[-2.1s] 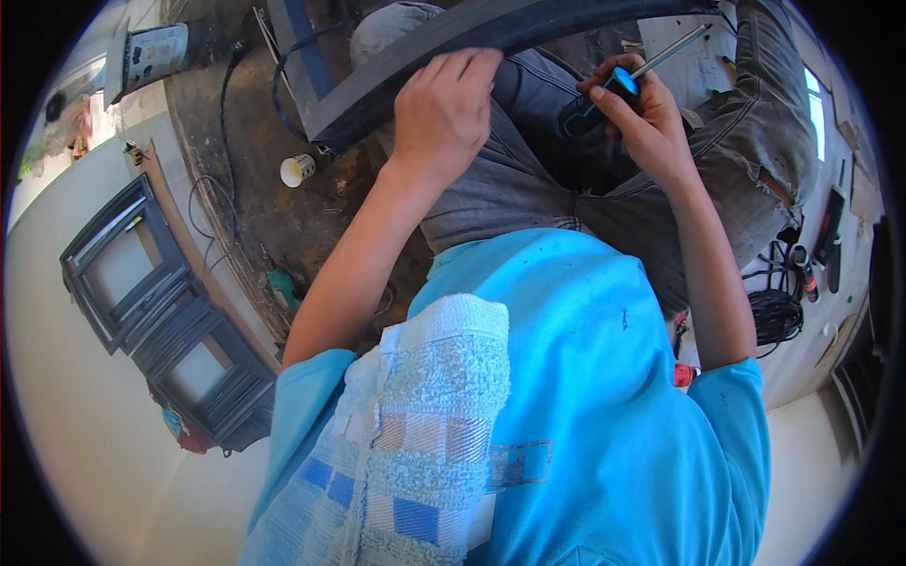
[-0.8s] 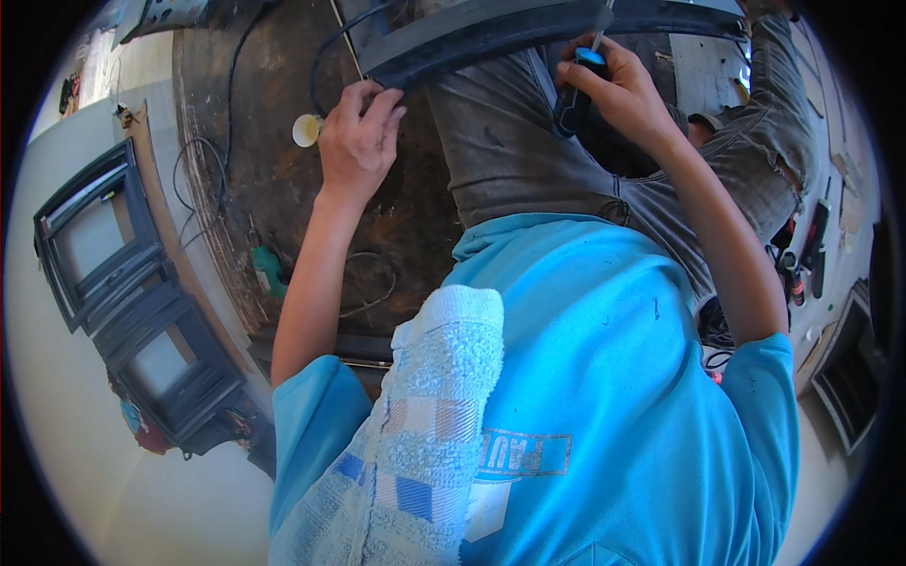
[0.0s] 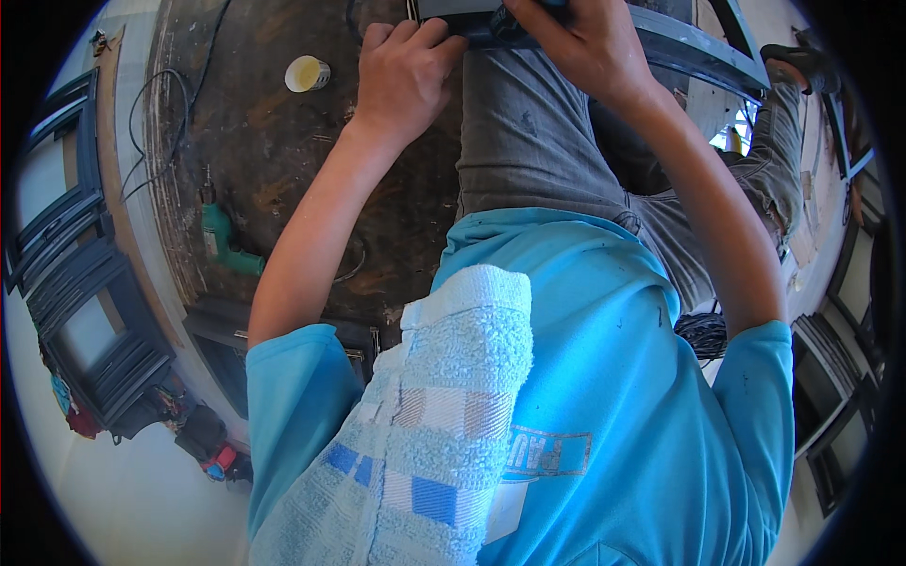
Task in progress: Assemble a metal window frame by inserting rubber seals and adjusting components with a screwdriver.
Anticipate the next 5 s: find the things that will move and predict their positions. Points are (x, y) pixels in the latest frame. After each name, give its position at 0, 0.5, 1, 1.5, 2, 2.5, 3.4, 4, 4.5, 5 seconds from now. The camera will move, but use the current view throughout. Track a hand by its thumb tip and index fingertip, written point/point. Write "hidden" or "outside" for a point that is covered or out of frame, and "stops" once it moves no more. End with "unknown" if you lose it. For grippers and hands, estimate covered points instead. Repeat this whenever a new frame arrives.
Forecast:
dark gray metal window frame: (658, 35) (625, 35) (526, 29) (648, 29) (536, 29) (593, 34) (671, 47) (675, 50) (683, 49) (582, 37)
blue and black screwdriver: (552, 6) (522, 20) outside outside outside (643, 24) (594, 29) (590, 22) (600, 17) (637, 9)
black rubber seal strip: (350, 14) (358, 23) (349, 28) (352, 27) (352, 22) (390, 3) outside outside outside (396, 0)
left hand: (435, 63)/(462, 44) (446, 67)/(467, 49) (443, 64)/(459, 49) (442, 62)/(462, 46) (460, 61)/(463, 48) (507, 55)/(514, 46) (509, 56)/(518, 49) (506, 61)/(511, 50) (500, 66)/(510, 55) (497, 66)/(505, 53)
right hand: outside (508, 20)/(507, 1) outside (511, 2)/outside outside (611, 1)/outside (577, 35)/(598, 14) (576, 22)/outside (574, 22)/outside outside

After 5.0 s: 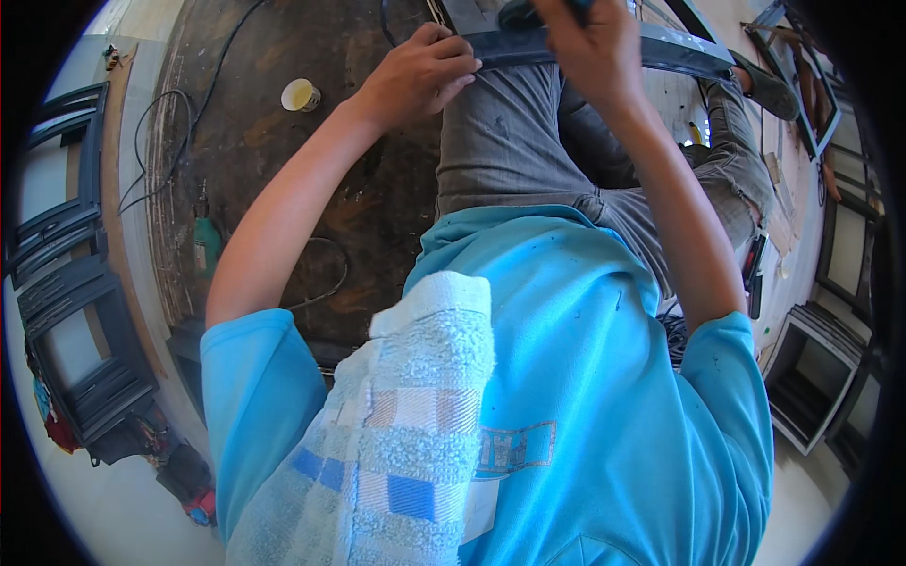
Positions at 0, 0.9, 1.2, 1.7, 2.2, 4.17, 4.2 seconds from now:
dark gray metal window frame: (538, 45) (561, 46) (570, 51) (581, 42) (589, 49) (570, 83) (571, 83)
blue and black screwdriver: (573, 6) (599, 14) (612, 21) (656, 41) (639, 101) (601, 65) (601, 63)
black rubber seal strip: (384, 20) (387, 9) (389, 10) (390, 2) outside (370, 51) (370, 51)
left hand: (468, 77)/(474, 65) (466, 74)/(476, 61) (464, 77)/(476, 64) (495, 78)/(506, 55) (513, 91)/(517, 66) (511, 118)/(512, 117) (512, 118)/(513, 118)
right hand: outside (562, 9)/outside (580, 8)/outside (630, 34)/(638, 29) (618, 99)/(619, 88) (673, 71)/(611, 50) (672, 68)/(610, 45)

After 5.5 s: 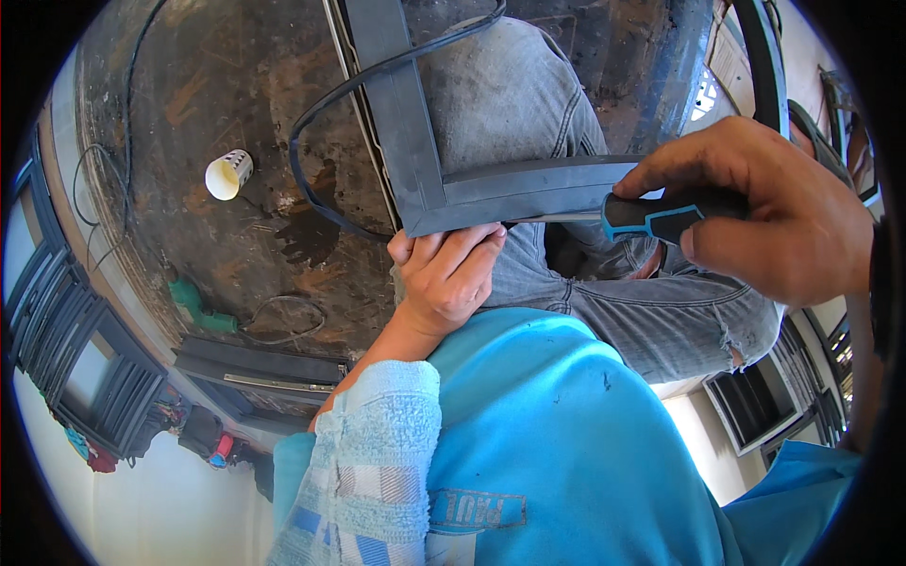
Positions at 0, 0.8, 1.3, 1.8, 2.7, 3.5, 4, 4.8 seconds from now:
dark gray metal window frame: (573, 184) (576, 183) (578, 183) (571, 183) (593, 175) (609, 184) (615, 184) (635, 191)
blue and black screwdriver: (620, 218) (620, 220) (622, 216) (613, 213) (572, 257) (660, 321) (634, 298) (640, 327)
left hand: (494, 240)/(496, 244) (493, 239)/(493, 247) (495, 237)/(492, 249) (494, 235)/(494, 244) (488, 228)/(490, 236) (485, 232)/(490, 230) (487, 263)/(499, 227) (475, 253)/(492, 233)
right hand: (718, 238)/(655, 188) (718, 236)/(659, 183) (716, 239)/(658, 185) (709, 232)/(652, 190) (635, 326)/(595, 263) (704, 410)/(684, 318) (669, 353)/(652, 287) (598, 298)/(635, 298)

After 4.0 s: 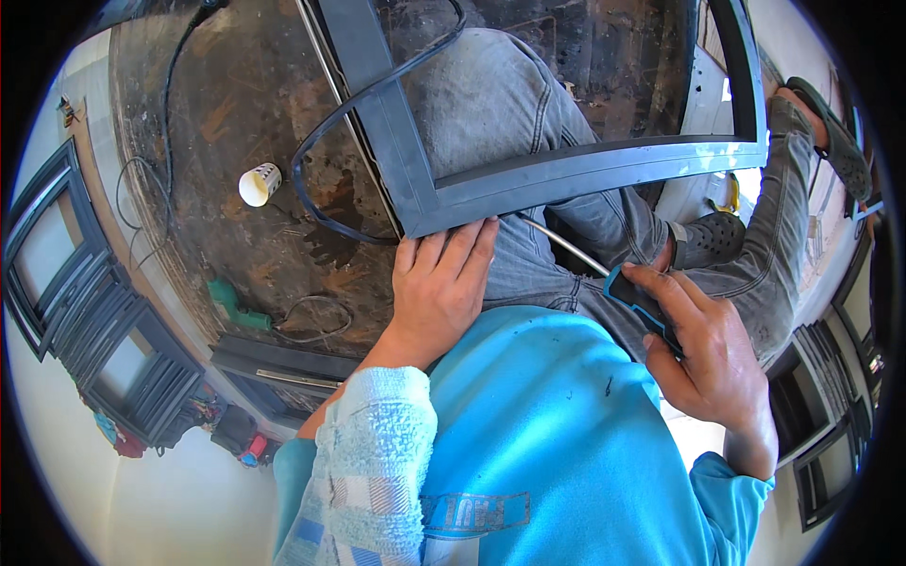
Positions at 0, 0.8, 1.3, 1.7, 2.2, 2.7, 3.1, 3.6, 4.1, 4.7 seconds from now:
dark gray metal window frame: (587, 170) (606, 182) (589, 187) (581, 185) (583, 180) (583, 183) (610, 206) stops
blue and black screwdriver: (620, 284) (625, 313) (590, 289) (587, 330) (561, 263) (660, 282) (670, 261) (618, 264) (573, 266) (548, 341)
black rubber seal strip: (296, 163) (298, 157) (308, 158) (309, 157) (311, 152) (301, 160) (299, 157) (318, 158) (303, 166) (315, 161)
left hand: (485, 258)/(492, 223) (473, 249)/(484, 228) (475, 249)/(480, 239) (474, 246)/(477, 239) (477, 246)/(480, 238) (480, 247)/(484, 236) (476, 266)/(484, 239) (393, 233)/(382, 225) (406, 226)/(398, 222) (425, 225)/(415, 225)
right hand: (662, 342)/(637, 272) (584, 286)/(610, 279) (540, 258)/(556, 257) (527, 285)/(542, 289) (524, 246)/(529, 237) (610, 260)/(634, 245) (637, 252)/(651, 236) (584, 264)/(593, 245) (544, 281)/(552, 258) (497, 322)/(513, 325)

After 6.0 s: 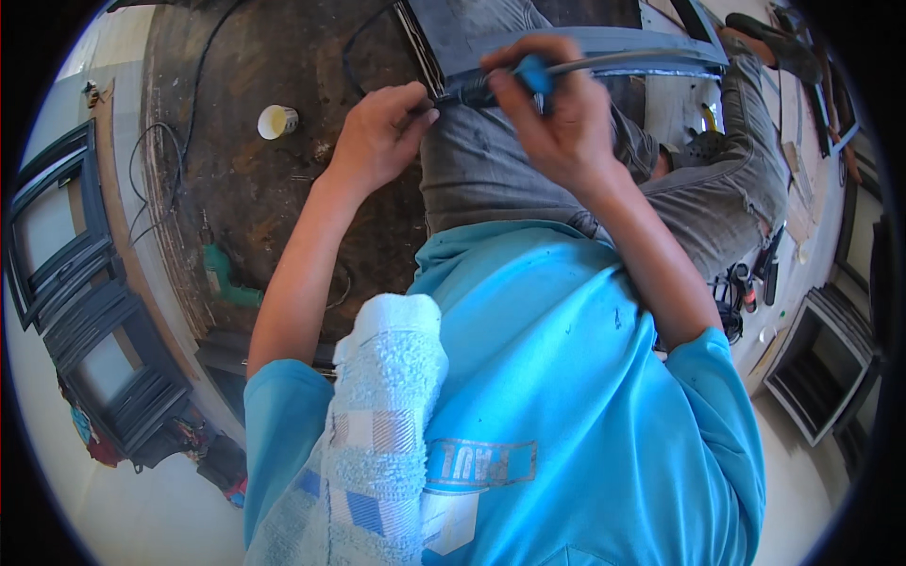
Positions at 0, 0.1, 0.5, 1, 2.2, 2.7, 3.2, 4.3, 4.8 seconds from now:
blue and black screwdriver: (532, 75) (586, 85) (501, 97) (632, 115) (775, 29) hidden (820, 94) hidden hidden
black rubber seal strip: (345, 54) (345, 58) (341, 60) (335, 50) hidden hidden outside hidden hidden
left hand: (429, 116)/(420, 105) (430, 123)/(421, 112) (427, 122)/(419, 111) (420, 118)/(412, 85) unknown
right hand: (493, 78)/(505, 53) (507, 80)/(521, 54) (467, 104)/(471, 82) (641, 82)/(643, 80) unknown

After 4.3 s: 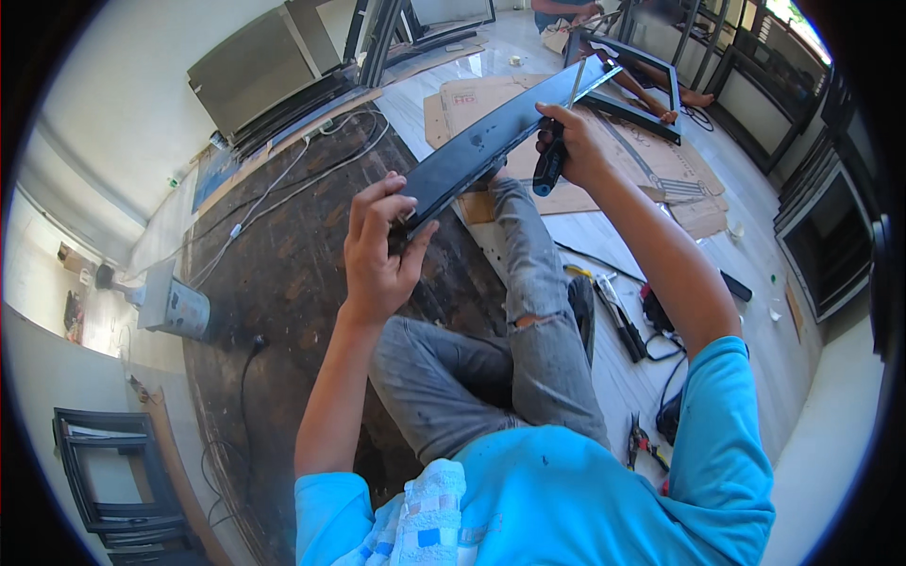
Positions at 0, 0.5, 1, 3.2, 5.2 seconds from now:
dark gray metal window frame: (488, 141) (531, 180) (481, 137) (528, 282) (512, 264)
blue and black screwdriver: (558, 134) (609, 175) (575, 133) hidden hidden
black rubber seal strip: hidden hidden (401, 229) hidden (448, 293)
left hand: (430, 220)/(410, 205) (456, 261)/(442, 246) (406, 199)/(385, 179) (500, 299)/(512, 290) (440, 235)/(442, 240)
right hand: (536, 105)/(544, 117) (587, 137)/(594, 153) (544, 99)/(553, 112) (561, 214)/(559, 194) (547, 237)/(539, 227)

